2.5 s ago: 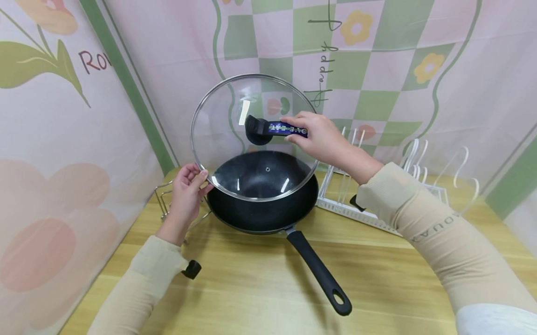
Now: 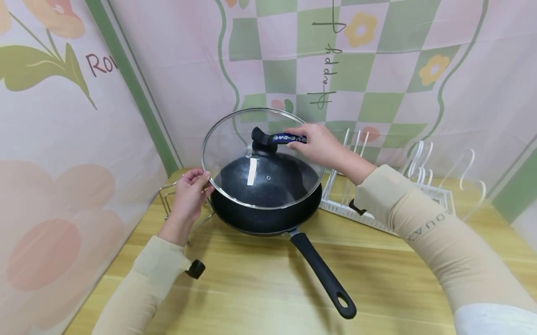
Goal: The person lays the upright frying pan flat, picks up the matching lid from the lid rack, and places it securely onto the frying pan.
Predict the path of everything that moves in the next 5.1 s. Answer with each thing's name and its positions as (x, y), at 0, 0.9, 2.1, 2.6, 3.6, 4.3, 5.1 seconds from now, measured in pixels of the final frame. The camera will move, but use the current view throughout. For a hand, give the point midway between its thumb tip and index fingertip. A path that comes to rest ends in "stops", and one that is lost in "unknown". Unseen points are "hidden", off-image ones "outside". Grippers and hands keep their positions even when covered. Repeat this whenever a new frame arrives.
glass pan lid with black and blue handle: (263, 156) (264, 157) (263, 166) (262, 170) (265, 173) (266, 176) (266, 180)
left hand: (220, 173) (221, 173) (220, 180) (220, 182) (223, 187) (225, 191) (226, 196)
right hand: (296, 138) (295, 135) (292, 144) (291, 147) (292, 151) (294, 154) (293, 158)

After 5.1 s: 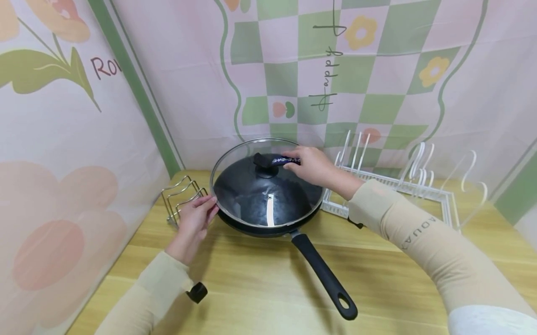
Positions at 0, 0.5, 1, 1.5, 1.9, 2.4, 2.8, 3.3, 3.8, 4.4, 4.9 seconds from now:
right hand: (294, 159) (293, 161) (293, 164) (291, 166) stops

